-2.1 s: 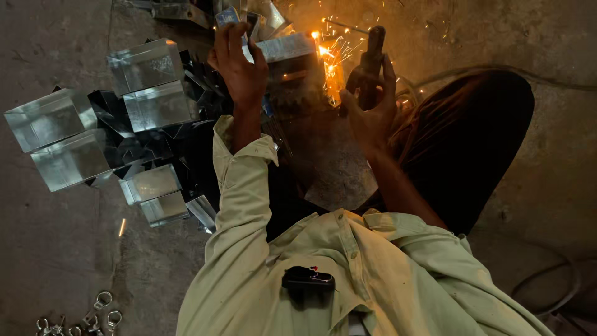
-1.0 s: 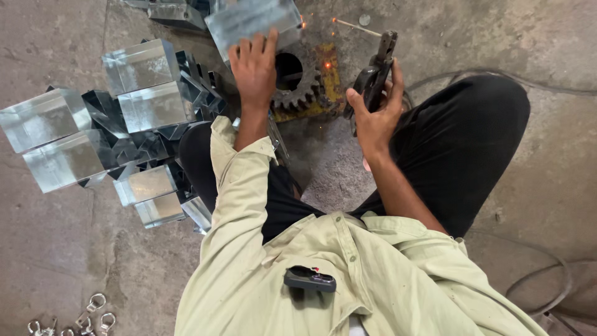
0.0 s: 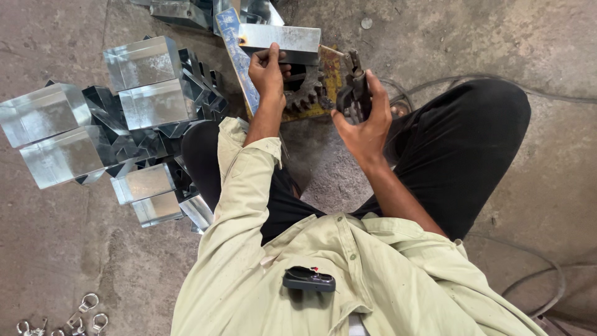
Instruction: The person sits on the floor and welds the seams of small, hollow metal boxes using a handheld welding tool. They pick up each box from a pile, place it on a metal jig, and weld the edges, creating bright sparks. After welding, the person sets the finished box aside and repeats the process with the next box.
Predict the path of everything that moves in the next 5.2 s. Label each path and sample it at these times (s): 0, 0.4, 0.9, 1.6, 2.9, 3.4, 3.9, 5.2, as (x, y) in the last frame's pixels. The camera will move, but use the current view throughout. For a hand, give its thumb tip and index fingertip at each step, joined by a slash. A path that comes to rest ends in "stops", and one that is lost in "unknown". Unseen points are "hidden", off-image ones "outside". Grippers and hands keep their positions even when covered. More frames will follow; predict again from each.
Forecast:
black welding electrode holder: (355, 90) (352, 85) (355, 88) (358, 86) (369, 96) (349, 111) (335, 122) (357, 107)
hollow sheet-metal box: hidden hidden hidden hidden hidden hidden (215, 229) (117, 172)
left hand: (274, 45)/(274, 53) (275, 44)/(274, 54) (273, 46)/(273, 57) (276, 47)/(274, 54) (246, 15)/(245, 13) (152, 190)/(151, 187) (213, 208)/(207, 210) (139, 201)/(113, 208)
right hand: (336, 108)/(368, 71) (338, 105)/(367, 71) (337, 108)/(370, 69) (335, 110)/(358, 75) (347, 107)/(385, 76) (330, 122)/(360, 86) (322, 127)/(339, 95) (346, 109)/(373, 81)

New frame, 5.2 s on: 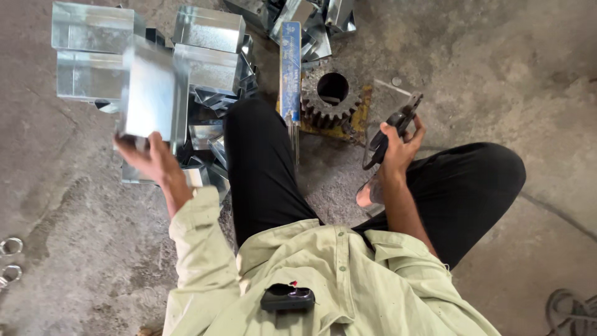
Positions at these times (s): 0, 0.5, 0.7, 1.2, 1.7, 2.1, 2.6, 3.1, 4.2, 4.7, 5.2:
black welding electrode holder: (393, 129) (410, 121) (412, 117) (405, 108) (402, 109) (407, 110) (409, 111) (407, 112) (414, 109) (413, 110) (405, 111)
hollow sheet-metal box: (152, 95) (333, 62) (338, 68) (338, 62) (341, 64) (343, 62) (343, 64) hidden (331, 62) (337, 63) (341, 63)
left hand: (159, 131)/(128, 127) (300, 59)/(299, 35) (307, 61)/(310, 38) (327, 93)/(334, 65) (330, 92)/(335, 66) (331, 83)/(336, 68) (334, 90)/(337, 66) (335, 89)/(337, 67) (338, 70)/(339, 42) (335, 77)/(345, 50) (339, 80)/(345, 47)
right hand: (385, 126)/(413, 114) (398, 121)/(428, 113) (396, 120)/(428, 112) (383, 118)/(422, 97) (381, 121)/(420, 98) (385, 120)/(422, 100) (390, 119)/(419, 102) (389, 119)/(420, 104) (389, 119)/(428, 102) (388, 118)/(427, 104) (380, 121)/(420, 102)

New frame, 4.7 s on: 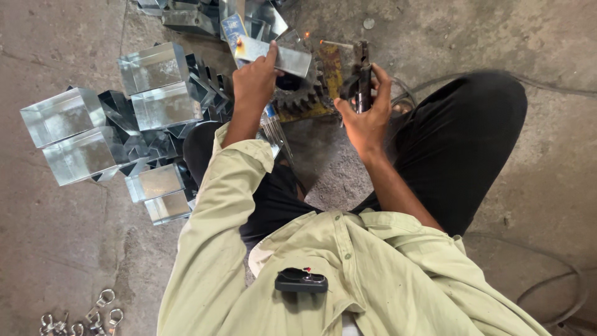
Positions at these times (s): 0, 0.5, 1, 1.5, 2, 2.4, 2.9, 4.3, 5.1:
black welding electrode holder: (360, 79) (352, 84) (352, 87) (351, 88) (350, 88) (361, 79) (360, 79) (345, 86) (349, 86)
left hand: (279, 72)/(273, 41) (284, 73)/(272, 39) (275, 67)/(262, 48) (273, 69)/(263, 54) (271, 68)/(264, 54) (281, 67)/(274, 41) (284, 79)/(284, 70) (275, 78)/(276, 62) (282, 76)/(279, 62)
right hand: (338, 100)/(372, 66) (332, 106)/(363, 69) (332, 107)/(362, 71) (335, 110)/(359, 79) (332, 109)/(355, 81) (338, 101)/(372, 65) (338, 101)/(374, 66) (328, 105)/(357, 68) (330, 108)/(349, 77)

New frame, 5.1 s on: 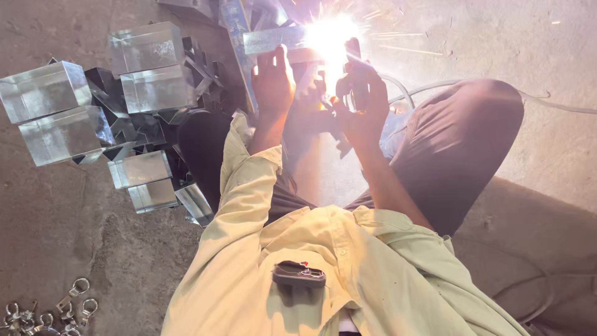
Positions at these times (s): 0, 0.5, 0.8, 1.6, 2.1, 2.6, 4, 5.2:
black welding electrode holder: (354, 78) (367, 73) (365, 74) (358, 80) (356, 78) (358, 79) (369, 76) (340, 93)
left hand: (284, 63)/(282, 48) (290, 52)/(276, 25) (282, 50)/(272, 19) (284, 50)/(272, 23) (277, 55)/(275, 21) (282, 56)/(270, 19) (282, 65)/(276, 27) (222, 216)/(209, 218)
right hand: (334, 100)/(356, 69) (344, 93)/(383, 59) (341, 93)/(380, 60) (338, 99)/(372, 62) (336, 98)/(370, 61) (338, 97)/(364, 68) (342, 96)/(383, 61) (329, 106)/(348, 75)

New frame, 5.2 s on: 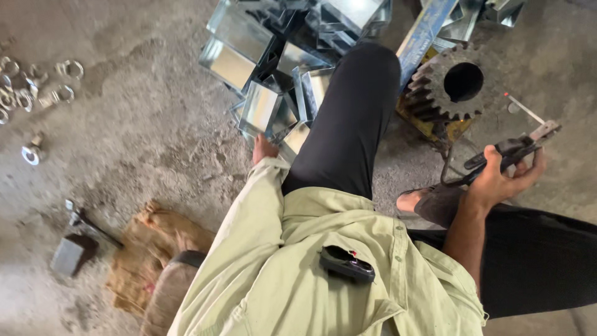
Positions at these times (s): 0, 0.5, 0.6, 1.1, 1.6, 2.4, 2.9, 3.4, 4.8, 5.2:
black welding electrode holder: (511, 153) (489, 171) (487, 178) (507, 184) (550, 171) (557, 167) (550, 164) (557, 167) (552, 170) (547, 172)
hollow sheet-metal box: (265, 112) (265, 125) (269, 112) (539, 57) (516, 92) (525, 101) (525, 101) (525, 101) (489, 81) (489, 78)
left hand: (276, 143)/(262, 133) (263, 119)/(263, 111) (263, 107)/(261, 96) (481, 77)/(510, 16) (485, 94)/(518, 73) (523, 54)/(535, 37) (529, 45)/(541, 30) (526, 49)/(537, 36) (489, 75)/(479, 80) (480, 75)/(470, 78)
right hand: (489, 153)/(536, 148) (498, 160)/(522, 155) (514, 169)/(512, 164) (538, 177)/(528, 173) (520, 165)/(578, 175) (516, 163)/(583, 167) (510, 161)/(577, 165) (519, 165)/(580, 164) (513, 168)/(581, 173) (513, 176)/(575, 174)

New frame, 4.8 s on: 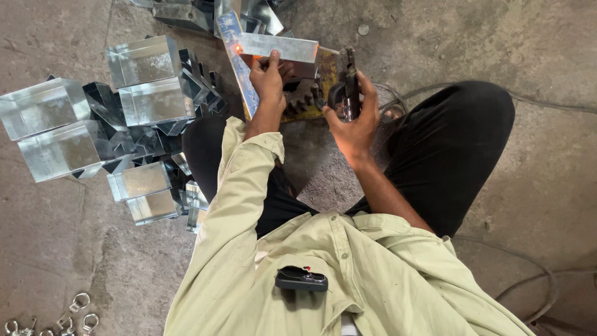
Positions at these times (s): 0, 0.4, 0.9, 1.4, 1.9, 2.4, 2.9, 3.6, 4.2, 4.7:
hollow sheet-metal box: (278, 55) (276, 52) (278, 51) (278, 51) (281, 53) (283, 54) (280, 69) (285, 62) (290, 70) (290, 70)
left hand: (273, 52)/(274, 59) (268, 57)/(268, 64) (230, 58)/(227, 64) (230, 59)/(227, 64) (257, 55)/(264, 59) (291, 75)/(289, 59) (278, 63)/(283, 55) (270, 57)/(267, 38) (269, 50)/(269, 36) (264, 47)/(261, 32)
right hand: (328, 107)/(360, 73) (333, 113)/(356, 78) (332, 114)/(351, 82) (330, 113)/(349, 86) (335, 107)/(362, 75) (336, 107)/(368, 72) (334, 107)/(366, 72) (330, 105)/(352, 76) (330, 108)/(354, 79) (335, 104)/(368, 70)

